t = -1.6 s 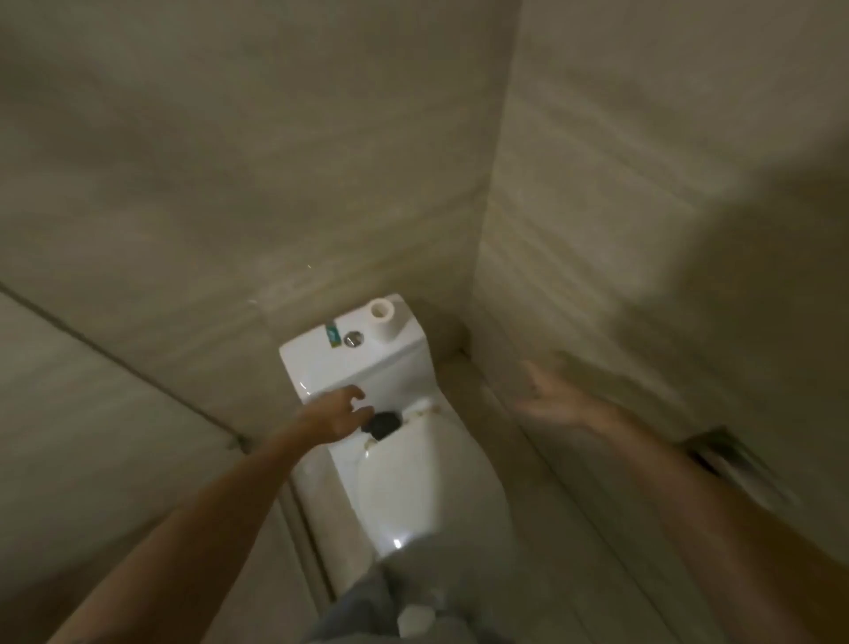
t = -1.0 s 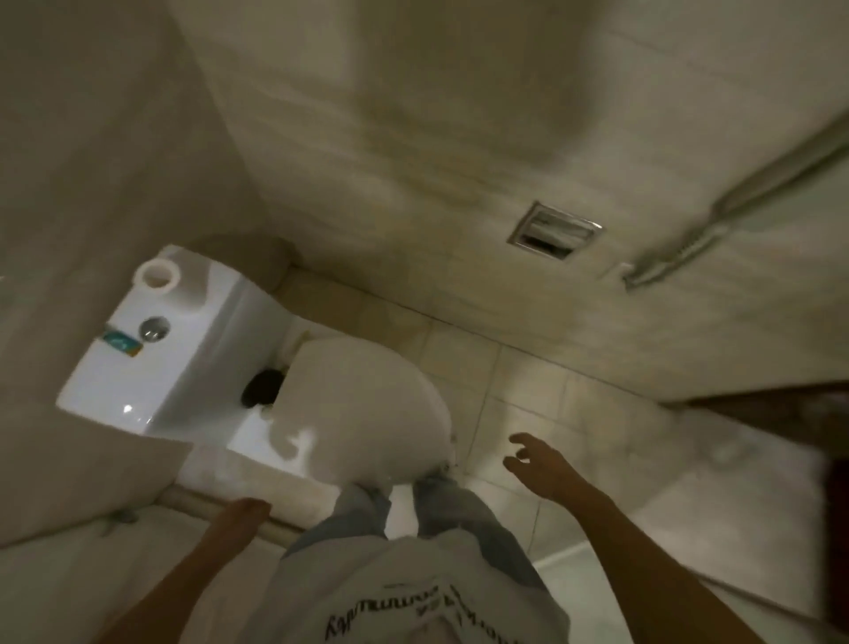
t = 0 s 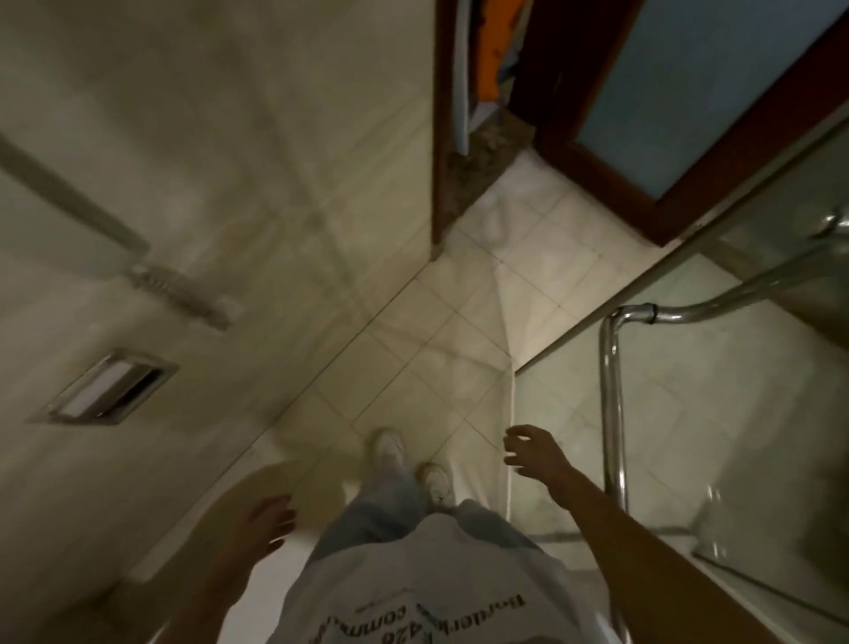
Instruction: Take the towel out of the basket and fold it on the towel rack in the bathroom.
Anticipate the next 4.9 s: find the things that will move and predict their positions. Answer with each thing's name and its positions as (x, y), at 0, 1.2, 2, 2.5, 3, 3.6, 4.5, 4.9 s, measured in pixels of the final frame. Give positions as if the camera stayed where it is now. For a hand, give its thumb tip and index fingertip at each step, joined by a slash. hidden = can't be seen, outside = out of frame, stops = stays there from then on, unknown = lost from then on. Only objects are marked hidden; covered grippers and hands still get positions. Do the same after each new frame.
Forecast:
left hand: (285, 505)/(289, 506) (519, 158)/(518, 166) (676, 125)/(667, 132) (839, 172)/(827, 180) outside outside outside outside
right hand: (507, 444)/(506, 438) (600, 304)/(595, 310) (807, 254)/(798, 266) outside/(837, 370) outside outside outside outside

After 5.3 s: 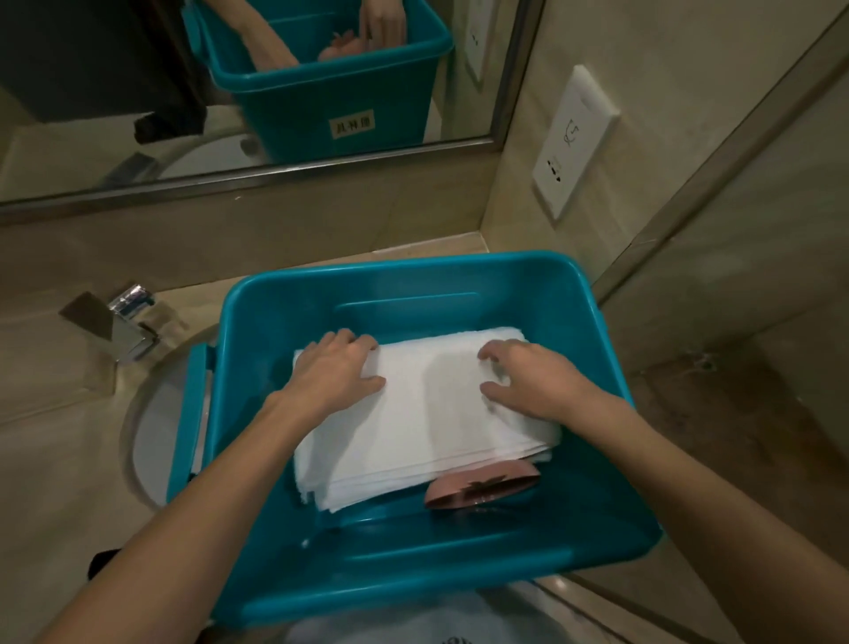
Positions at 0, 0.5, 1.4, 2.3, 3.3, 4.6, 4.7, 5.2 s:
fluffy folded white towel: (424, 414) (424, 414) (436, 402) (481, 360) hidden hidden hidden hidden
left hand: (383, 375)/(374, 342) (379, 378)/(365, 344) (372, 377)/(314, 350) (364, 324)/(368, 328) unknown
right hand: (483, 387)/(481, 357) (483, 383)/(497, 347) (491, 352)/(507, 331) (599, 322)/(608, 317) unknown

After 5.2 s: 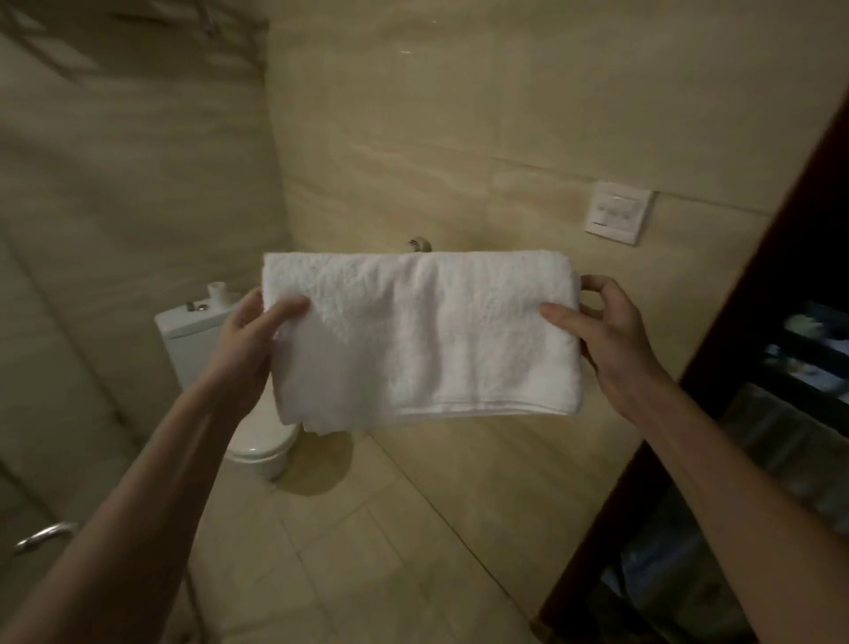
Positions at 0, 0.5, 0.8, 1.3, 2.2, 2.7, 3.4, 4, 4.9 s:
fluffy folded white towel: (422, 337) (311, 215) (256, 195) (167, 139) (183, 27) outside outside outside outside
left hand: (307, 302)/(306, 287) (215, 211)/(201, 201) (161, 198)/(142, 191) (83, 137)/(67, 130) outside outside outside outside outside
right hand: (542, 306)/(565, 285) (377, 191)/(388, 178) (316, 174)/(320, 160) (235, 128)/(236, 113) (232, 14)/(235, 1) outside outside outside outside

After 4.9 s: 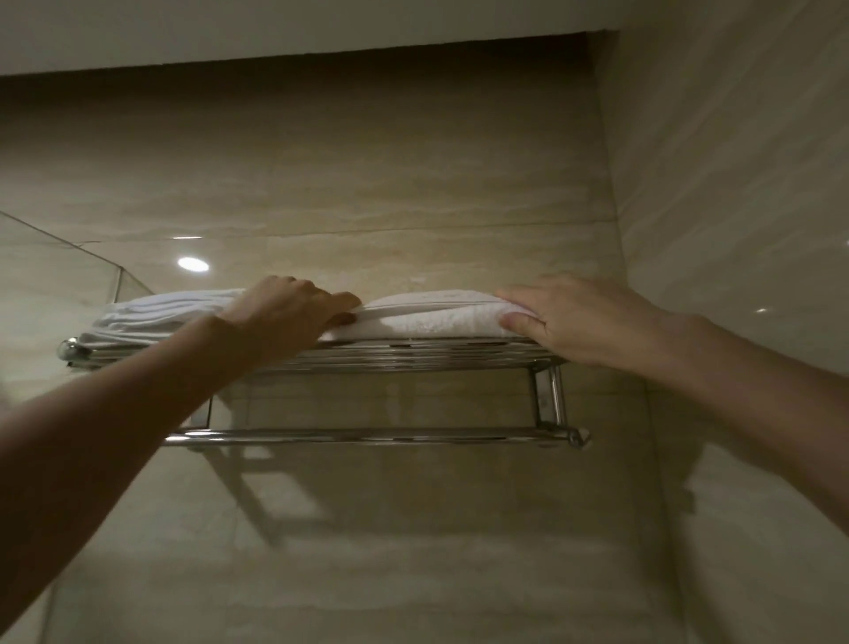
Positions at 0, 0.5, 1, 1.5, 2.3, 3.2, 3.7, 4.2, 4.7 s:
left hand: (350, 318)/(361, 296) (354, 398)/(337, 322) outside/(243, 568) outside unknown
right hand: (501, 314)/(493, 289) (543, 362)/(498, 289) outside/(465, 583) outside unknown

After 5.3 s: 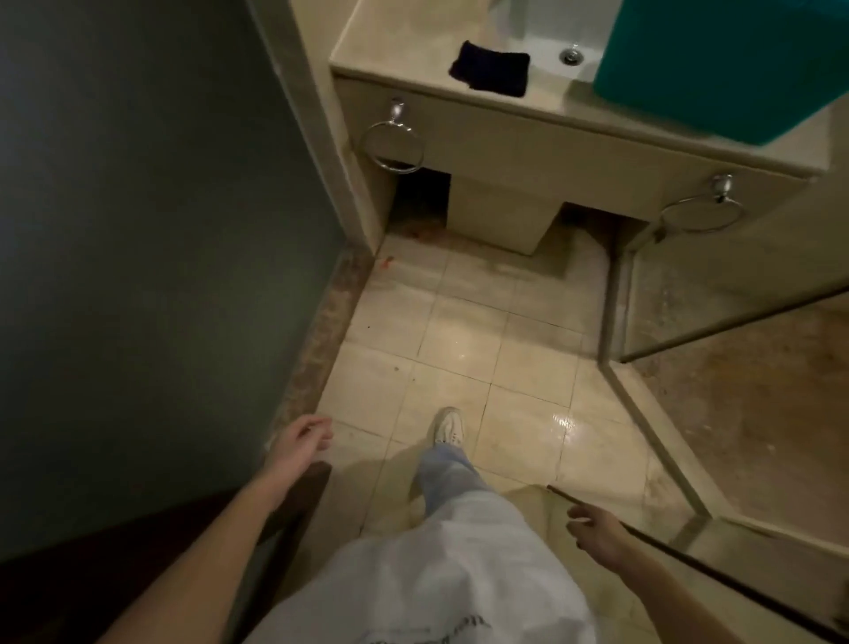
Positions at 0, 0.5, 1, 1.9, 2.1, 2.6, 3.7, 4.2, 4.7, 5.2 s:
folded white towel with ribbed hem: hidden (733, 14) (733, 14) (733, 14) (733, 14) (733, 14) (733, 14) (737, 23) outside outside
pink fruit-shaped dish: hidden hidden (742, 39) (743, 37) (749, 33) (708, 26) (726, 30) (725, 60) (726, 39) (726, 39)
left hand: (327, 425)/(333, 424) (358, 295)/(363, 299) (489, 82)/(497, 82) outside outside outside (752, 9)/(727, 26) (718, 54)/(720, 53) (752, 7)/(740, 0) outside
right hand: (571, 532)/(574, 524) (587, 308)/(585, 307) (682, 197)/(682, 195) outside/(753, 8) outside/(740, 14) (711, 5)/(707, 25) (774, 45)/(787, 34) (780, 40)/(795, 26) outside outside

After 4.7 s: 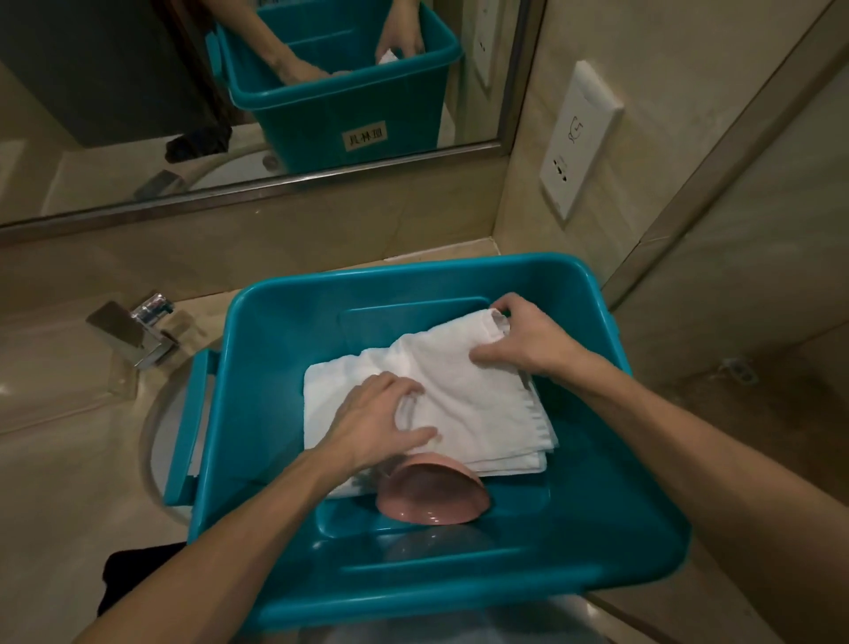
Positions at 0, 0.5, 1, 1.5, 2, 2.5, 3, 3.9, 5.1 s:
folded white towel with ribbed hem: (431, 402) (432, 428) (449, 390) (464, 384) (465, 381) (446, 348) (264, 349) hidden hidden
left hand: (434, 429)/(421, 389) (453, 395)/(469, 355) (403, 337)/(381, 324) (386, 410)/(373, 421) (372, 389)/(375, 399) (310, 329)/(329, 340) (63, 246)/(161, 251) unknown
right hand: (472, 356)/(487, 320) (464, 382)/(478, 324) (498, 357)/(510, 339) (515, 347)/(533, 337) (532, 339)/(546, 328) (560, 310)/(561, 287) (579, 361)/(584, 300) unknown

